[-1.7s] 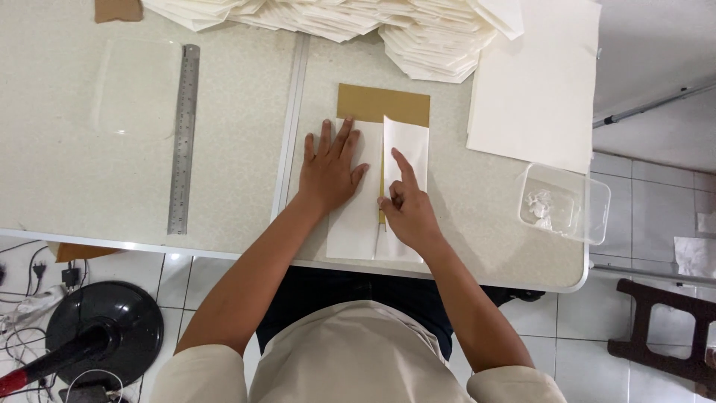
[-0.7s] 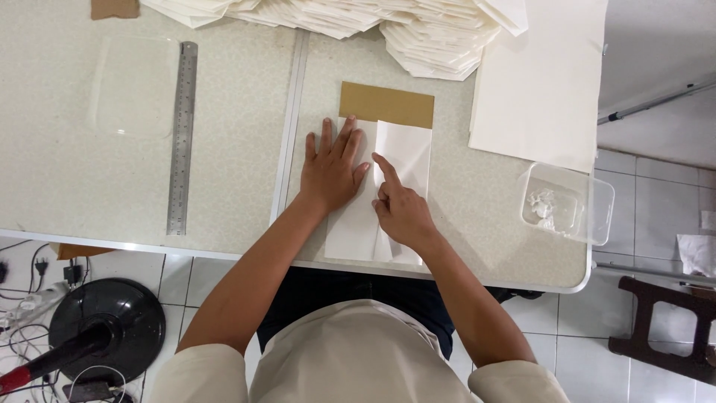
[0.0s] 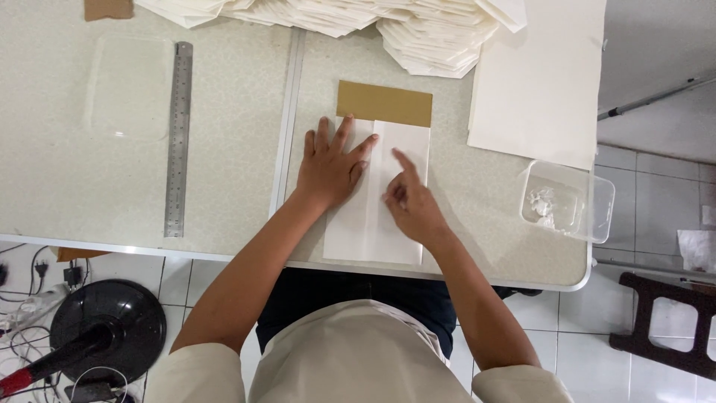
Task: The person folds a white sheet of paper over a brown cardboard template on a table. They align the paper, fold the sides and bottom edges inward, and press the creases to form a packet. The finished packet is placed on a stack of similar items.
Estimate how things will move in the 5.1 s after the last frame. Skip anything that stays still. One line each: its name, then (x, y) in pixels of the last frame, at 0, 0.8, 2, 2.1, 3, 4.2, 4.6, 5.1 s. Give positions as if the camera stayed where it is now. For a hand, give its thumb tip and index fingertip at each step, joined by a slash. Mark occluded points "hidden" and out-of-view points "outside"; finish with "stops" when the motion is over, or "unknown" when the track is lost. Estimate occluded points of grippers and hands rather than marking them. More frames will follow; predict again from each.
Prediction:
left hand: (363, 162)/(374, 139) (365, 160)/(374, 138) (363, 155)/(373, 134) (363, 155)/(373, 134) (362, 158)/(374, 136) (361, 161)/(364, 129) stops
right hand: (389, 200)/(395, 151) (373, 145)/(411, 85) (354, 212)/(384, 143) (355, 223)/(381, 150) (361, 245)/(379, 169) (369, 136)/(403, 83) (379, 120)/(418, 76) (388, 185)/(436, 141)

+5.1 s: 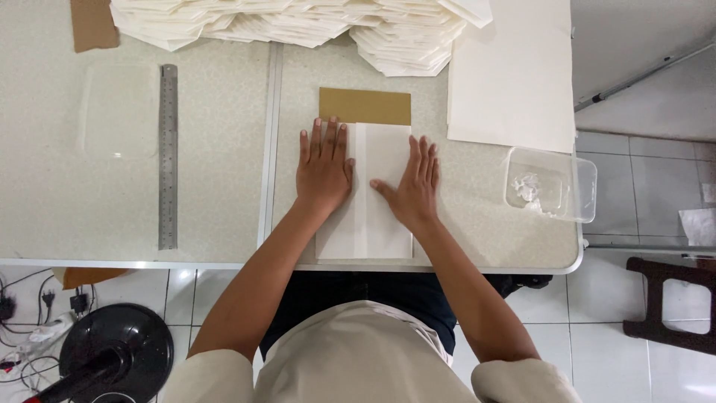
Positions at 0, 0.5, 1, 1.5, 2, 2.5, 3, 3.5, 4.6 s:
left hand: (351, 158)/(344, 128) (366, 172)/(354, 132) (365, 175)/(358, 127) (353, 193)/(354, 157) (362, 182)/(360, 155) (360, 160)/(360, 137) (377, 208)/(364, 174) (369, 171)/(357, 144) (349, 175)/(356, 143)
right hand: (370, 182)/(412, 137) (381, 221)/(425, 165) (391, 221)/(427, 162) (391, 221)/(427, 164) (392, 220)/(426, 164) (393, 219)/(426, 164) (393, 220)/(426, 165) (394, 220)/(427, 165) (391, 222)/(377, 204)

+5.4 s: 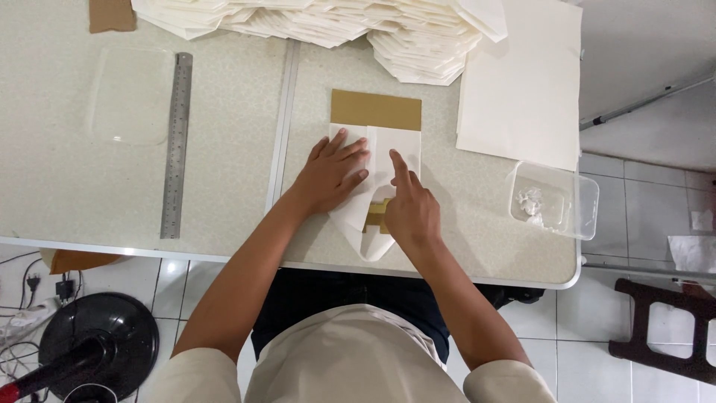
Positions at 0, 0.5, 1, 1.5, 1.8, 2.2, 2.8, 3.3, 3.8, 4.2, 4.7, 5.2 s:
left hand: (368, 172)/(368, 157) (383, 210)/(381, 186) (381, 207)/(379, 192) (379, 201)/(382, 192) (380, 201)/(376, 195) (380, 202)/(377, 196) (380, 201)/(380, 197) (381, 203)/(379, 200) (381, 202)/(381, 199) (382, 203)/(380, 199) (380, 195)/(379, 195) (380, 188)/(379, 184)
right hand: (403, 201)/(392, 154) (385, 193)/(385, 153) (384, 188)/(370, 192) (381, 187)/(375, 189) (384, 189)/(378, 182) (387, 190)/(377, 166) (380, 192)/(371, 174) (383, 193)/(371, 160) (381, 195)/(369, 162) (380, 196)/(372, 161) (393, 205)/(382, 157) (390, 180)/(390, 150)

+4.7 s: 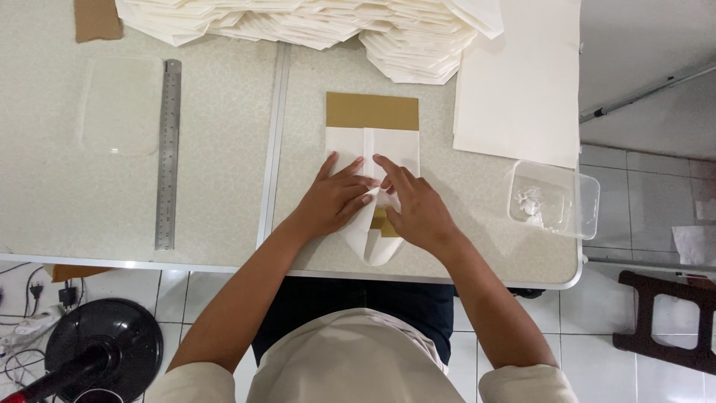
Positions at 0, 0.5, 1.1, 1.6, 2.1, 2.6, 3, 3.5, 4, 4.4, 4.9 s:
left hand: (376, 198)/(375, 197) (375, 191)/(374, 186) (369, 186)/(368, 178) (369, 180)/(366, 180) (372, 176)/(370, 179) (373, 175)/(369, 178) (375, 172)/(368, 174) (376, 164)/(361, 162) (377, 168)/(357, 166) (375, 166)/(354, 162) (379, 169)/(352, 150)
right hand: (389, 208)/(377, 160) (385, 183)/(384, 153) (385, 173)/(378, 148) (384, 172)/(379, 145) (385, 173)/(380, 144) (381, 169)/(378, 139) (386, 168)/(386, 141) (387, 171)/(395, 144) (383, 180)/(402, 146) (389, 184)/(421, 150) (418, 206)/(448, 173)

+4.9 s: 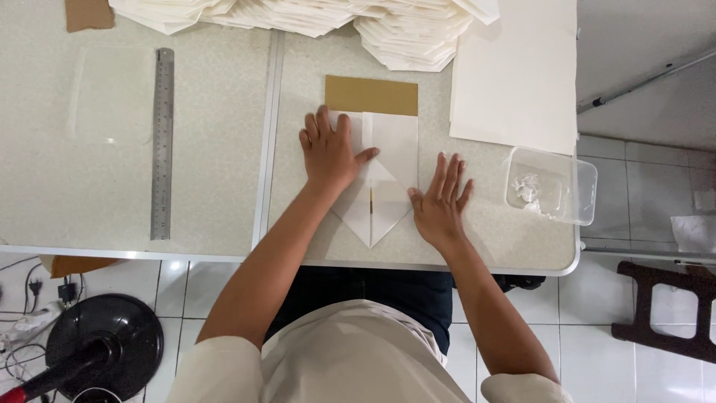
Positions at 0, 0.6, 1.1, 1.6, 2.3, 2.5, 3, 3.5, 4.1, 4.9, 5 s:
right hand: (412, 189)/(442, 155) (356, 175)/(405, 132) (350, 186)/(403, 140) (399, 207)/(451, 169) (342, 218)/(389, 156) (330, 212)/(370, 147) (361, 245)/(399, 181) (376, 186)/(412, 148) (374, 166)/(413, 132) (482, 183)/(517, 162) (499, 190)/(533, 182)

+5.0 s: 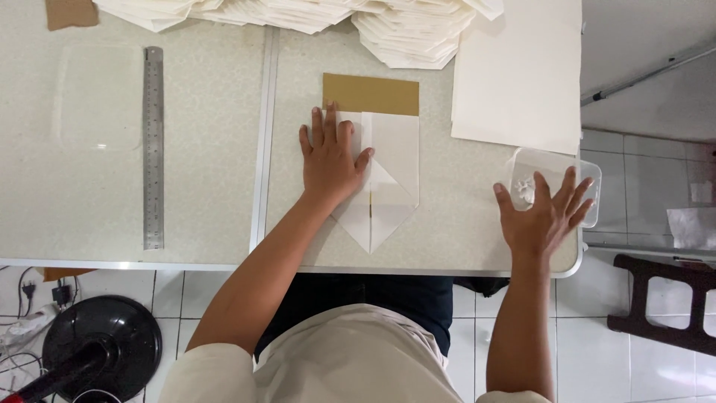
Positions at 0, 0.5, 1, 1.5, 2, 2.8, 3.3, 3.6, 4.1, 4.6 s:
right hand: (499, 186)/(533, 177) (489, 190)/(523, 188) (569, 186)/(543, 165) (591, 192)/(526, 160) (363, 211)/(368, 179) (362, 198)/(371, 173) (364, 199)/(371, 174) (363, 199)/(368, 183) (367, 199)/(374, 181) (366, 198)/(372, 176)

